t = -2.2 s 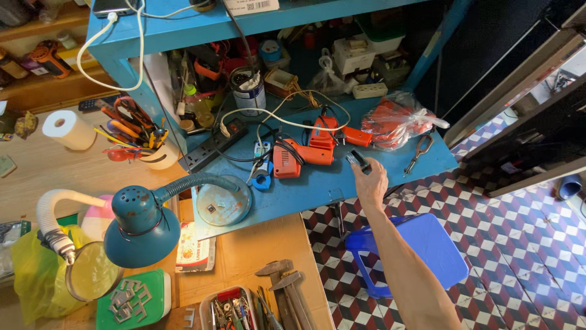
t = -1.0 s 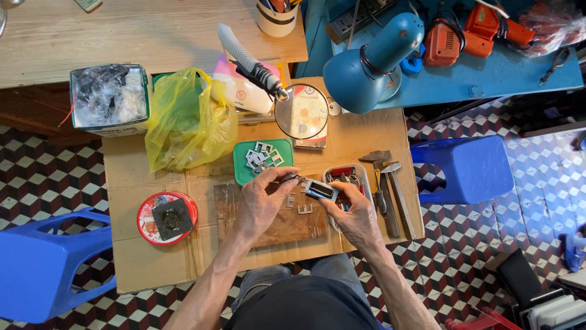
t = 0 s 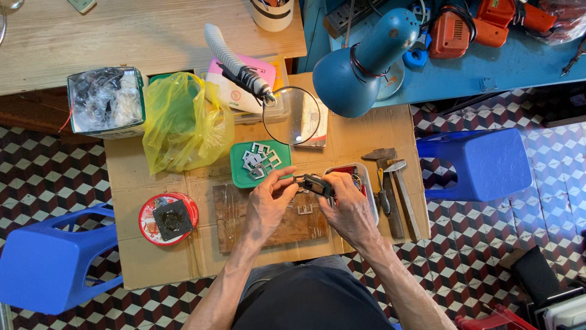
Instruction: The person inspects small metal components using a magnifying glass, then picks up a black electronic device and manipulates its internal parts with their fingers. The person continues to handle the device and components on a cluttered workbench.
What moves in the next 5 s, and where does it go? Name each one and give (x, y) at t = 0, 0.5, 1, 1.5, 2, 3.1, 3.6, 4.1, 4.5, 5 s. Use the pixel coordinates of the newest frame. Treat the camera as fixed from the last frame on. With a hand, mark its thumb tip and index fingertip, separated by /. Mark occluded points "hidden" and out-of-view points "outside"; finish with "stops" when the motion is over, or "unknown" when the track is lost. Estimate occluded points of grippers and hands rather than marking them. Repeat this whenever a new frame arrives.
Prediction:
small black transformer assembly: (317, 185) (318, 185) (313, 186) (310, 190) (309, 191) (313, 192) (311, 191) (309, 192) stops
small E-shaped metal plate: (299, 179) (300, 182) (297, 181) (296, 185) (296, 186) stops
left hand: (294, 187)/(294, 171) (296, 189)/(297, 181) (295, 188)/(294, 179) (295, 191)/(294, 183) (295, 194)/(293, 186) (287, 200)/(290, 184) (289, 195)/(291, 184) (289, 197)/(287, 184) (291, 197)/(288, 188) (292, 197)/(289, 189)
right hand: (321, 197)/(325, 178) (321, 196)/(326, 177) (317, 199)/(320, 180) (315, 201)/(317, 184) (312, 204)/(314, 187) (314, 203)/(317, 186) (312, 201)/(316, 184) (310, 202)/(313, 185) (311, 204)/(313, 184) (310, 209)/(313, 190)

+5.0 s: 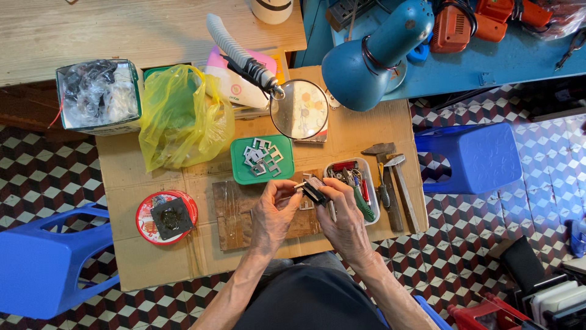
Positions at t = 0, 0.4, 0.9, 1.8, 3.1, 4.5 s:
small black transformer assembly: (314, 192) (315, 195) (313, 197) (308, 196) (312, 182) (308, 179)
small E-shaped metal plate: (299, 186) (299, 190) (301, 188) (301, 185) (257, 215) (257, 215)
left hand: (298, 194)/(294, 186) (297, 197)/(292, 190) (300, 195)/(295, 190) (295, 194)/(295, 180) (305, 176)/(299, 168) (285, 185)/(281, 172)
right hand: (317, 206)/(322, 187) (330, 189)/(324, 177) (317, 189)/(312, 179) (312, 191)/(310, 181) (322, 171)/(311, 172) (300, 185)/(316, 155)

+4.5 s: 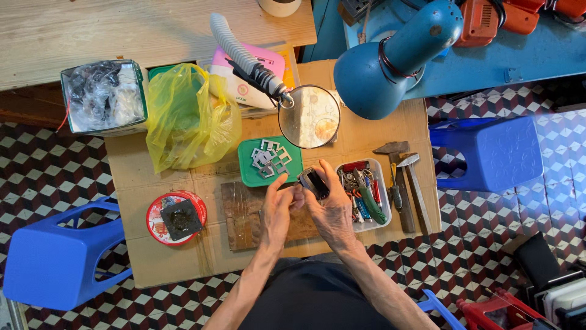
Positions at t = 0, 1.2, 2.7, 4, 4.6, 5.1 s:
small black transformer assembly: (315, 183) (322, 167) (323, 166) (326, 171) stops
left hand: (292, 189)/(288, 174) (323, 171)/(312, 154) (325, 166)/(315, 154) (325, 169)/(316, 159) stops
right hand: (307, 191)/(324, 160) (333, 167)/(335, 153) (338, 156)/(333, 151) (351, 153)/(342, 156) (343, 157)/(337, 161) (342, 159)/(338, 160)

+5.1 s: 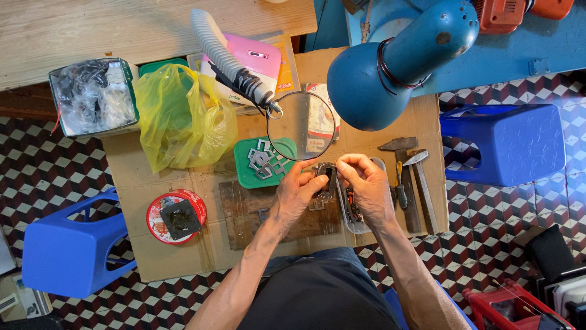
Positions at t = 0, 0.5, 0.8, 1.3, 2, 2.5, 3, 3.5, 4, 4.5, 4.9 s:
small black transformer assembly: (325, 178) (325, 174) (322, 170) (307, 170) (317, 165) (315, 170) (320, 178) (325, 184) (328, 183) (326, 179) (323, 179)
left hand: (325, 179)/(316, 160) (324, 177)/(315, 160) (321, 175)/(314, 161) (321, 179)/(298, 151) (312, 183)/(301, 161) (312, 180)/(312, 164) (320, 189)/(317, 169) (328, 197)/(324, 175) (331, 194)/(326, 174) (325, 186)/(326, 169) (322, 185)/(325, 169)
right hand: (342, 165)/(337, 164) (340, 169)/(338, 161) (335, 173)/(337, 158) (318, 177)/(318, 160) (322, 176)/(320, 161) (318, 189)/(317, 166) (345, 167)/(330, 166) (340, 171)/(335, 173) (345, 168)/(340, 171) (346, 171)/(342, 160) (341, 173)/(336, 160)

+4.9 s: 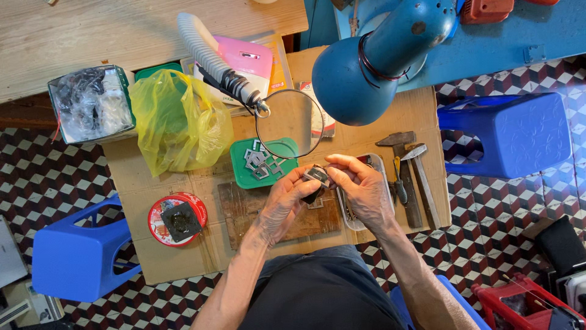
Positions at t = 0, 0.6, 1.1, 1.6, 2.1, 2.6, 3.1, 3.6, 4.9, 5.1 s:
left hand: (313, 184)/(318, 169) (321, 192)/(318, 172) (321, 193)/(317, 172) (314, 189)/(316, 170) (316, 190)/(317, 170) (317, 190)/(316, 169) (320, 192)/(316, 167) (324, 197)/(318, 170) (313, 170)/(310, 162) (311, 165)/(311, 161)
right hand: (333, 172)/(329, 159) (332, 177)/(328, 163) (332, 176)/(326, 167) (333, 177)/(325, 161) (334, 177)/(328, 165) (332, 179)/(324, 170) (335, 178)/(325, 171) (336, 178)/(327, 173) (343, 162)/(328, 161) (342, 161)/(328, 164)

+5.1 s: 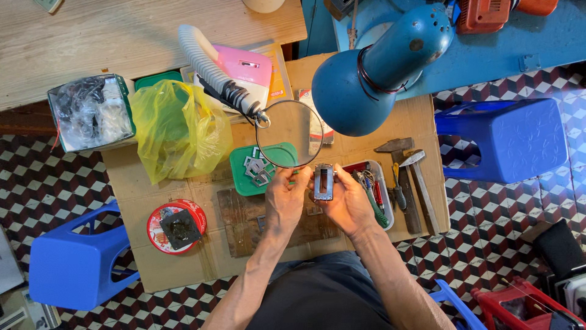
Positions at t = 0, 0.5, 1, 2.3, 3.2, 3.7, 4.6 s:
small black transformer assembly: (323, 182) (335, 192) (333, 182) (328, 180) (331, 185) (331, 184) (332, 170)
left hand: (309, 170)/(309, 165) (317, 172)/(324, 173) (311, 170)/(320, 170) (307, 168)/(312, 171) (307, 181)/(312, 173) (308, 182)/(310, 174) (331, 175)/(328, 166)
right hand: (340, 166)/(325, 169) (340, 168)/(324, 176) (333, 159)/(322, 170) (322, 160)/(315, 171) (324, 164)/(313, 174) (324, 165)/(316, 175) (353, 152)/(334, 152)

